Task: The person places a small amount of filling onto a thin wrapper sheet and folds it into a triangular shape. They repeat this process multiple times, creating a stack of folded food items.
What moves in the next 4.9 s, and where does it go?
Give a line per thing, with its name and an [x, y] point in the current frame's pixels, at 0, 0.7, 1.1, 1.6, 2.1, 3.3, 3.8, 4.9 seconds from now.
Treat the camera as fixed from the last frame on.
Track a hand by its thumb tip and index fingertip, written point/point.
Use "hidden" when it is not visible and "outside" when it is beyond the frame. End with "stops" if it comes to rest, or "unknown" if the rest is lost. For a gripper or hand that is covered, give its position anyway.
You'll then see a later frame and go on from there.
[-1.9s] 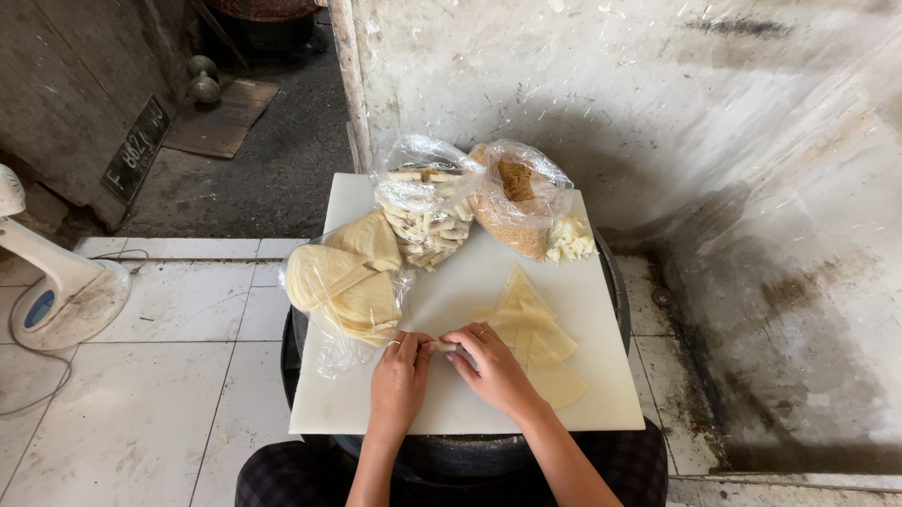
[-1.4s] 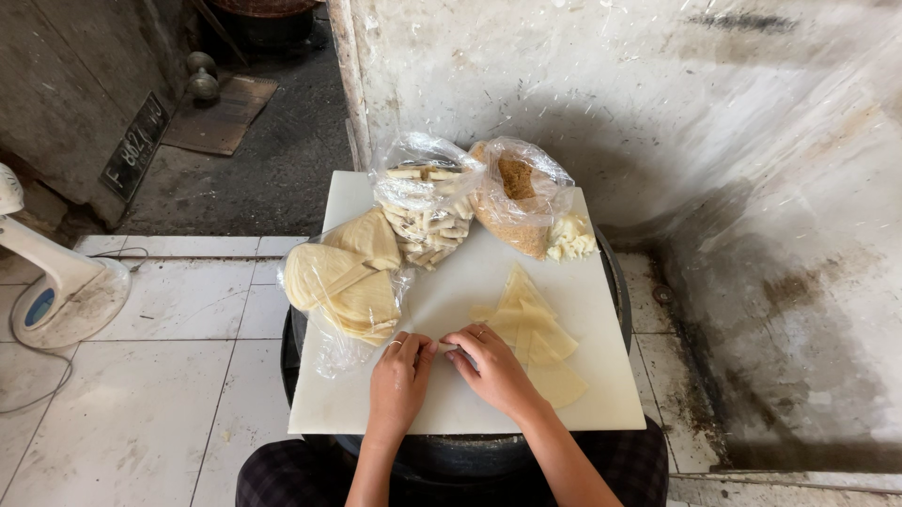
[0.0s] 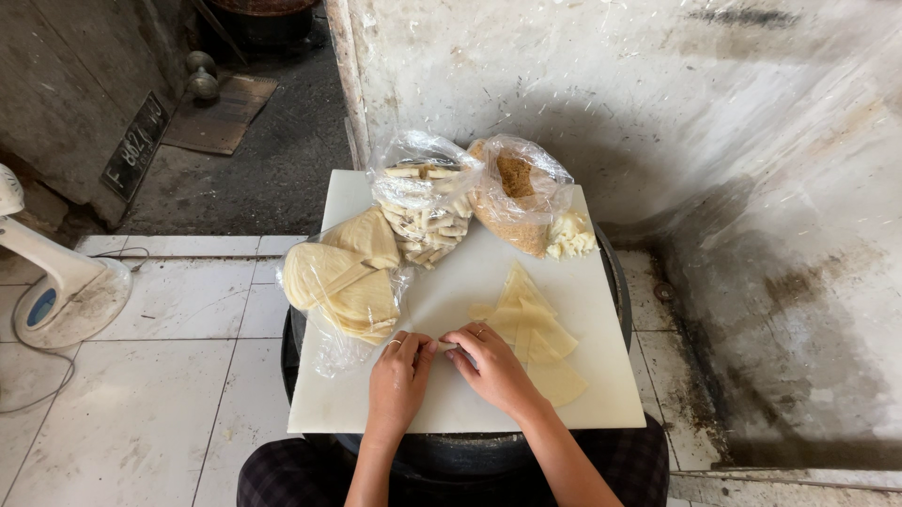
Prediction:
small rolled pastry: [443, 345] [438, 340] [464, 328] [465, 322] [440, 162] hidden hidden hidden
flat triangular wrapper sheet: [558, 383] [558, 383] [558, 383] [558, 383] [558, 383] [555, 381] [575, 360] [447, 333]
left hand: [433, 343]/[428, 347] [434, 344]/[424, 336] [434, 346]/[424, 337] [433, 350]/[424, 338] [432, 352]/[425, 345] [494, 391]/[479, 361] [524, 395]/[519, 361] [431, 336]/[411, 337]
right hand: [449, 354]/[446, 340] [453, 352]/[447, 334] [482, 293]/[486, 290] [464, 341]/[462, 322] [462, 162]/[465, 146] [547, 411]/[549, 407] [597, 367]/[588, 364] [482, 322]/[482, 309]

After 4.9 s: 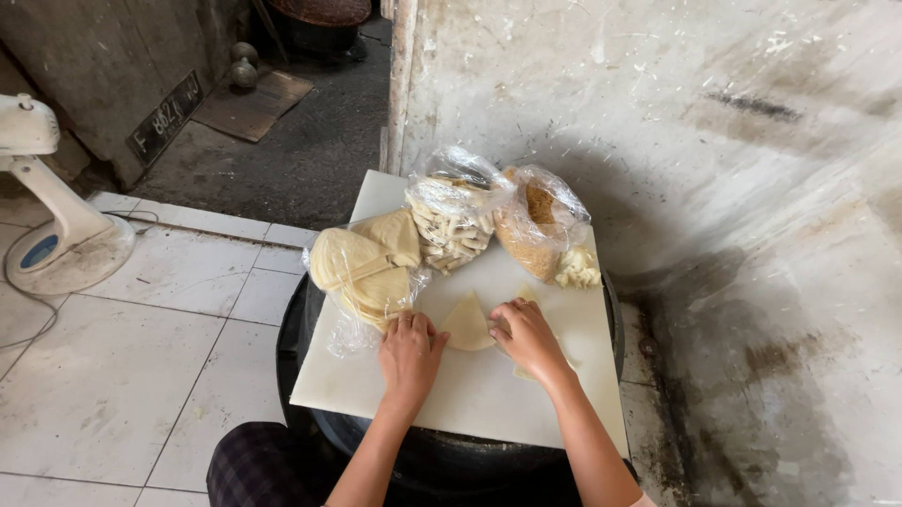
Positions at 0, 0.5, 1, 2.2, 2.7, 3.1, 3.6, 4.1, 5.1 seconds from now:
small wrapper scrap: [498, 323] [543, 243] [537, 188] [535, 207] [544, 205] [549, 197] [539, 197] hidden hidden
right hand: [494, 332]/[496, 320] [557, 246]/[554, 241] [548, 191]/[546, 187] [537, 211]/[532, 206] [553, 204]/[551, 199] [559, 193]/[557, 190] [537, 198]/[539, 191] stops

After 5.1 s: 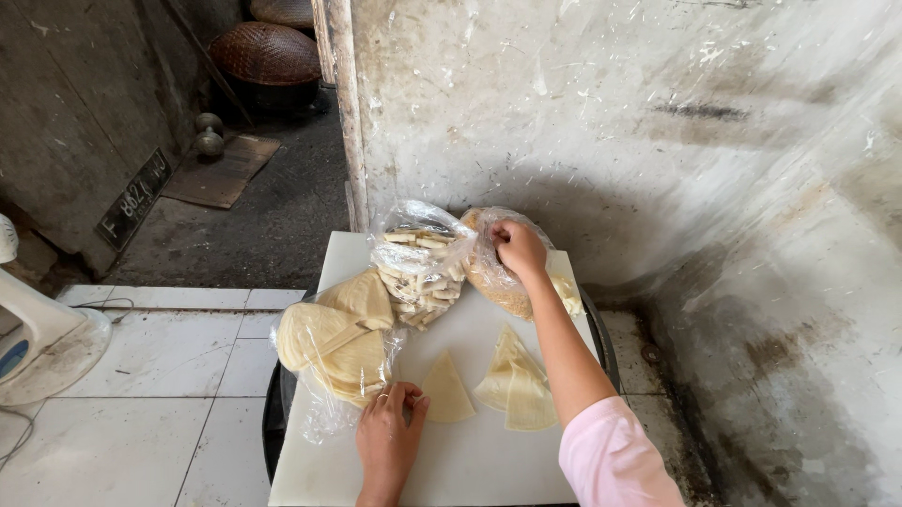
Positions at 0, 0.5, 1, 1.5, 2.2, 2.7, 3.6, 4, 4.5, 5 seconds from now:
small wrapper scrap: hidden [503, 232] [511, 235] [503, 229] [697, 256] hidden hidden hidden hidden hidden
left hand: [424, 399]/[414, 397] [426, 399]/[415, 398] [426, 400]/[416, 399] [426, 398]/[415, 397] [423, 400]/[411, 400] [417, 400]/[409, 389] [355, 413]/[324, 398] [346, 414]/[335, 418] [348, 434]/[311, 402] [357, 433]/[318, 406]
right hand: [494, 239]/[494, 230] [506, 231]/[505, 227] [514, 232]/[514, 229] [513, 230]/[509, 223] [715, 275]/[712, 265] [570, 330]/[564, 321] [381, 381]/[377, 370] [381, 374]/[383, 370] [365, 449]/[356, 412] [372, 419]/[370, 408]

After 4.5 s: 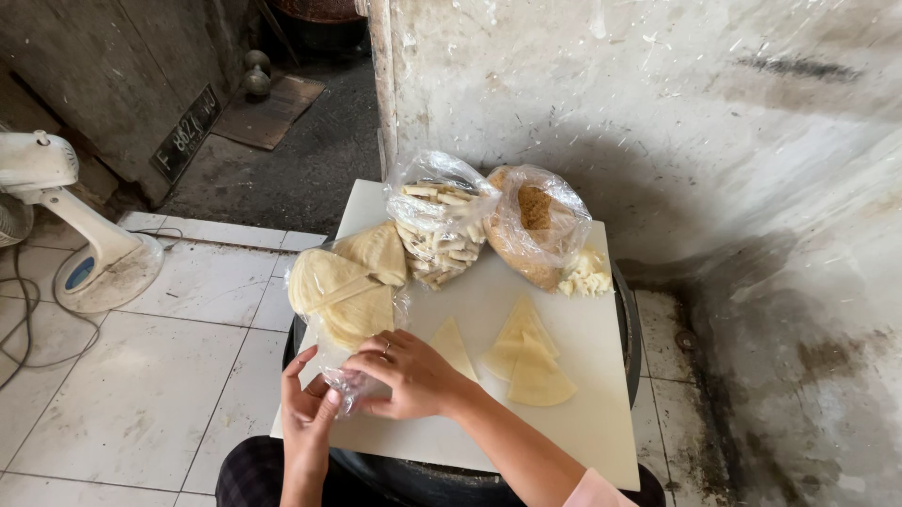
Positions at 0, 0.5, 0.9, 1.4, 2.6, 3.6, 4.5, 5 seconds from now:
pale folded wrapper piece: hidden hidden hidden hidden [393, 332] [402, 402] [451, 305] [482, 274]
left hand: [342, 387]/[312, 350] [353, 387]/[318, 355] [374, 385]/[342, 360] [345, 349]/[343, 351] [340, 355]/[340, 337] [349, 341]/[369, 350] [390, 344]/[377, 320] [485, 275]/[481, 266]
right hand: [357, 404]/[351, 367] [369, 375]/[368, 364] [399, 331]/[401, 336] [399, 336]/[371, 326] [412, 311]/[409, 309] [387, 386]/[364, 390] [457, 271]/[441, 267] [484, 280]/[487, 254]

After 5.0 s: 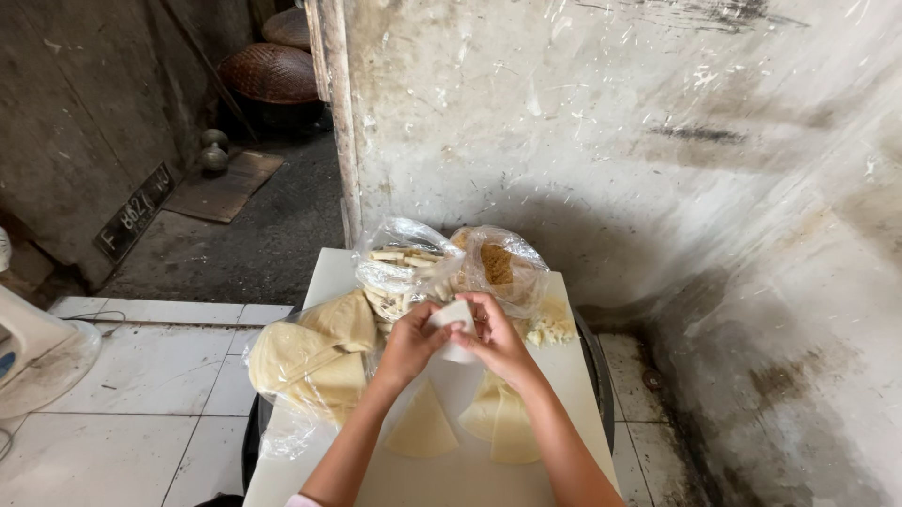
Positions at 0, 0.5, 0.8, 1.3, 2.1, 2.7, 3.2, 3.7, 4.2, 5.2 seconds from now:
pale folded wrapper piece: [454, 327] [449, 326] [441, 315] [450, 326] [440, 311] [448, 330] [450, 333] [450, 329] stops
left hand: [457, 327]/[452, 319] [435, 321]/[447, 329] [432, 318]/[450, 330] [425, 329]/[445, 330] [437, 324]/[451, 320] [446, 331]/[447, 318] [427, 317]/[440, 307] [445, 326]/[443, 310] [445, 328]/[451, 321] [441, 322]/[444, 309]
right hand: [456, 333]/[457, 307] [466, 318]/[469, 308] [457, 330]/[455, 319] [473, 319]/[471, 314] [454, 331]/[447, 320] [464, 327]/[463, 319] [472, 324]/[466, 321] [461, 330]/[460, 311] [468, 324]/[464, 316] [472, 319]/[467, 312]

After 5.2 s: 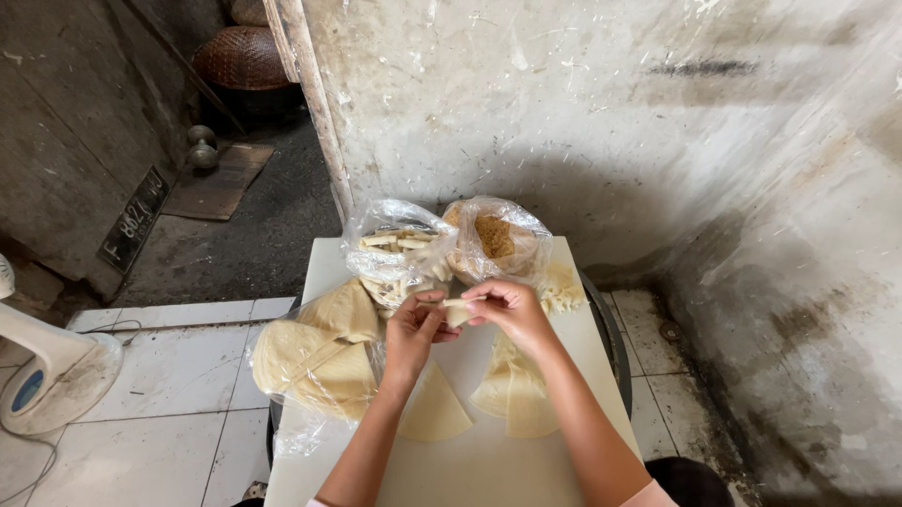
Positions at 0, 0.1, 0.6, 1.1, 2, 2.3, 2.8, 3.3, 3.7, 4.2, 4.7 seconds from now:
pale folded wrapper piece: [455, 310] [473, 287] [491, 228] [487, 235] [482, 241] [486, 239] [498, 273] [449, 400] [431, 408] [455, 325] [446, 328]
left hand: [440, 309]/[442, 295] [436, 304]/[434, 291] [443, 305]/[440, 293] [440, 304]/[438, 293] [434, 303]/[432, 293] [433, 304]/[431, 295] [426, 303]/[425, 293] [422, 297]/[420, 288] [424, 297]/[422, 288] [428, 302]/[428, 290] [439, 351]/[431, 342]
right hand: [472, 303]/[466, 296] [491, 286]/[486, 277] [501, 224]/[499, 217] [504, 231]/[498, 226] [492, 240]/[485, 235] [504, 234]/[494, 230] [519, 270]/[508, 262] [456, 388]/[448, 385] [464, 420]/[437, 403] [463, 312]/[464, 298] [468, 400]/[475, 394]

